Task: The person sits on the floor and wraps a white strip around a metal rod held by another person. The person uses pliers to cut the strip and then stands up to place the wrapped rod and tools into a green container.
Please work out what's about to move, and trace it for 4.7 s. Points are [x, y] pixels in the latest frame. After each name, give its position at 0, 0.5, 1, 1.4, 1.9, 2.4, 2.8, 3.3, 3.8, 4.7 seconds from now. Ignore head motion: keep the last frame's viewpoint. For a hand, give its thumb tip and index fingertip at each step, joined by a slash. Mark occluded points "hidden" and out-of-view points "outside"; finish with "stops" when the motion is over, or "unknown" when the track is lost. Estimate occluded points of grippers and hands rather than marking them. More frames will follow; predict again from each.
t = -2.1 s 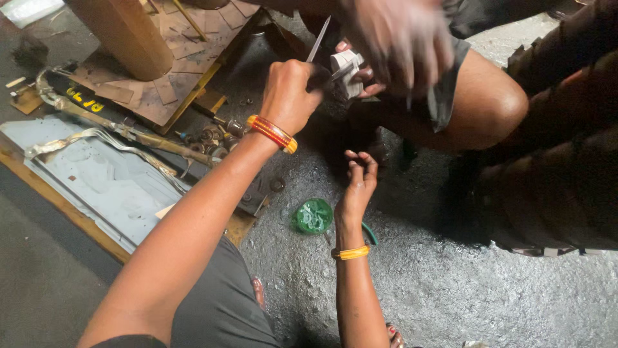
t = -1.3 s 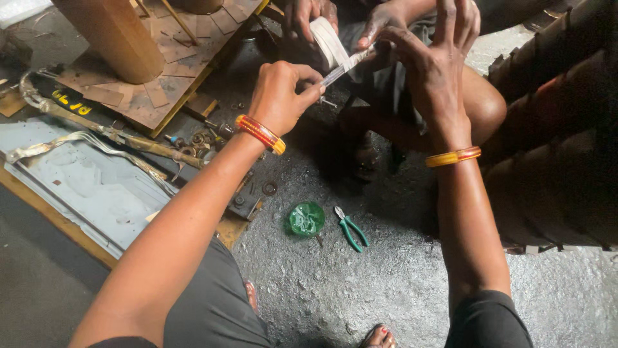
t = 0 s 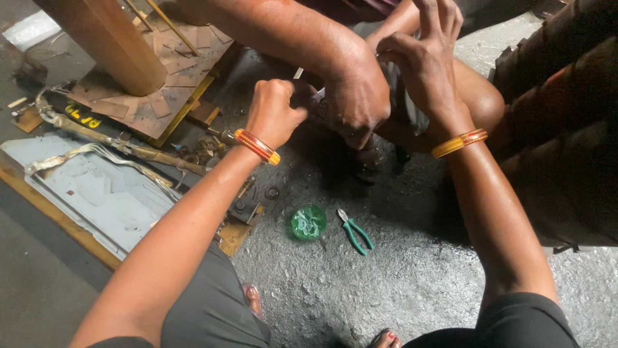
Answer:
metal rod partly wrapped in white tape: hidden [370, 64] [354, 78] [350, 81] [349, 80] hidden hidden hidden hidden [358, 87]
left hand: [307, 104]/[312, 91] [292, 103]/[289, 102] [323, 103]/[319, 93] [321, 103]/[319, 96] [323, 98]/[320, 91] [324, 113]/[322, 102] [330, 105]/[315, 109] [337, 105]/[330, 104] [330, 104]/[323, 101] [330, 105]/[328, 99]
right hand: [391, 63]/[387, 51] [393, 61]/[391, 48] [397, 57]/[398, 53] [397, 58]/[395, 52] [401, 60]/[397, 50] [401, 56]/[400, 53] [405, 67]/[400, 58] [409, 68]/[405, 63] stops

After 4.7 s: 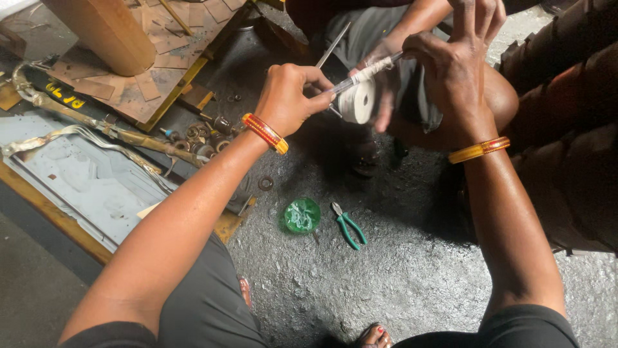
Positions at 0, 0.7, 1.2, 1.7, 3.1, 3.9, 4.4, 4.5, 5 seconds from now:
metal rod partly wrapped in white tape: [360, 76] [359, 77] [361, 77] [369, 78] [392, 75] [352, 95] [370, 82] [369, 82] [365, 82]
left hand: [331, 95]/[328, 88] [327, 96]/[325, 89] [329, 95]/[328, 85] [337, 99]/[336, 91] [346, 108]/[334, 97] [341, 103]/[338, 98] [341, 100]/[339, 92] [340, 99]/[339, 91] [334, 101]/[333, 95]
right hand: [415, 56]/[412, 51] [406, 53]/[406, 50] [405, 61]/[407, 57] [420, 65]/[416, 56] [421, 67]/[418, 62] [422, 65]/[422, 54] [423, 65]/[421, 65] [421, 64]/[421, 63] [414, 65]/[412, 61]

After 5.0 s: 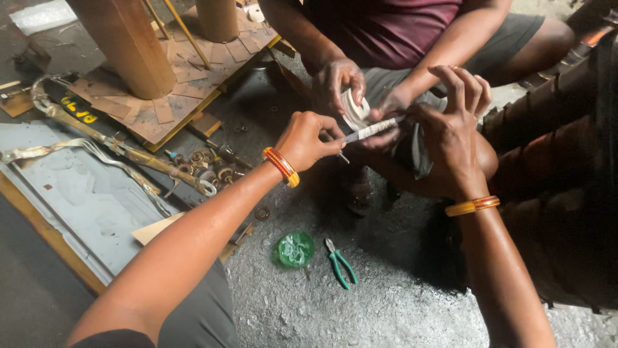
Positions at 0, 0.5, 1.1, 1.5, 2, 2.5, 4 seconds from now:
metal rod partly wrapped in white tape: [370, 130] [372, 129] [361, 143] [396, 128] hidden hidden [369, 128]

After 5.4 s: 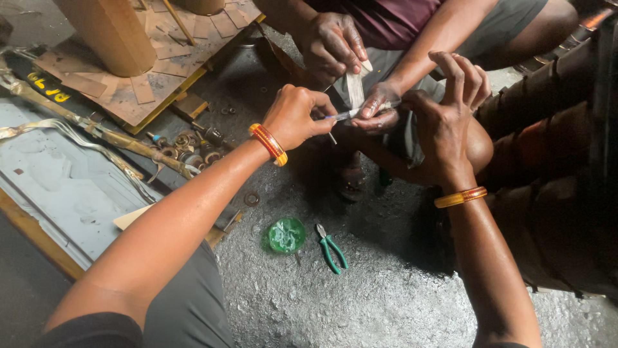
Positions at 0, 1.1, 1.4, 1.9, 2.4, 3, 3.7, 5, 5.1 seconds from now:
metal rod partly wrapped in white tape: [359, 112] [384, 115] [386, 116] [370, 121] [365, 118] [362, 99] [377, 107] [373, 118] [372, 117]
left hand: [333, 120]/[332, 114] [337, 133]/[317, 127] [334, 133]/[324, 124] [338, 133]/[335, 126] [333, 130]/[331, 123] [326, 117]/[322, 108] [340, 132]/[327, 90] [340, 131]/[339, 125] [339, 131]/[337, 126]
right hand: [410, 106]/[408, 104] [413, 115]/[413, 111] [412, 118]/[414, 114] [410, 112]/[413, 111] [409, 110]/[411, 108] [423, 95]/[435, 74] [410, 103]/[412, 91] [417, 111]/[417, 106] [417, 110]/[416, 107]

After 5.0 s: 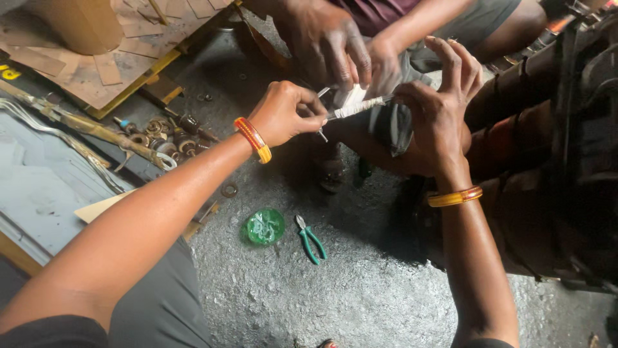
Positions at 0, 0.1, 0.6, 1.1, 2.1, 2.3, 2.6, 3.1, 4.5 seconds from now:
metal rod partly wrapped in white tape: [355, 108] [354, 107] [352, 103] [351, 101] [373, 98] [376, 100] [376, 101] hidden hidden
left hand: [322, 121]/[321, 115] [321, 120]/[319, 115] [317, 117]/[317, 111] [317, 116]/[317, 110] [322, 119]/[316, 85] [324, 125]/[319, 85] [324, 127]/[317, 100] [327, 121]/[316, 81] [326, 126]/[327, 113]

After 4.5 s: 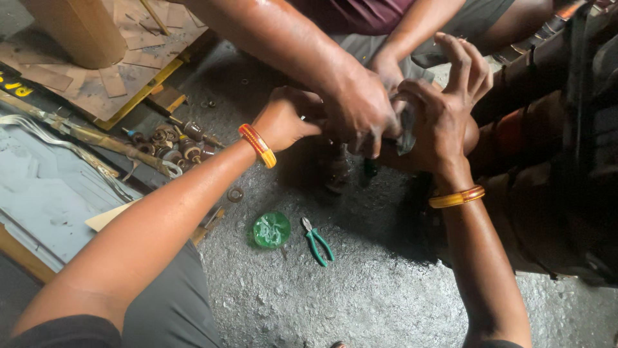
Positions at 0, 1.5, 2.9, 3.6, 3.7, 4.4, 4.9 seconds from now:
metal rod partly wrapped in white tape: hidden [371, 96] [360, 110] [355, 105] stops
left hand: [325, 129]/[326, 115] [322, 127]/[320, 108] [324, 124]/[325, 119] [319, 118]/[320, 110] stops

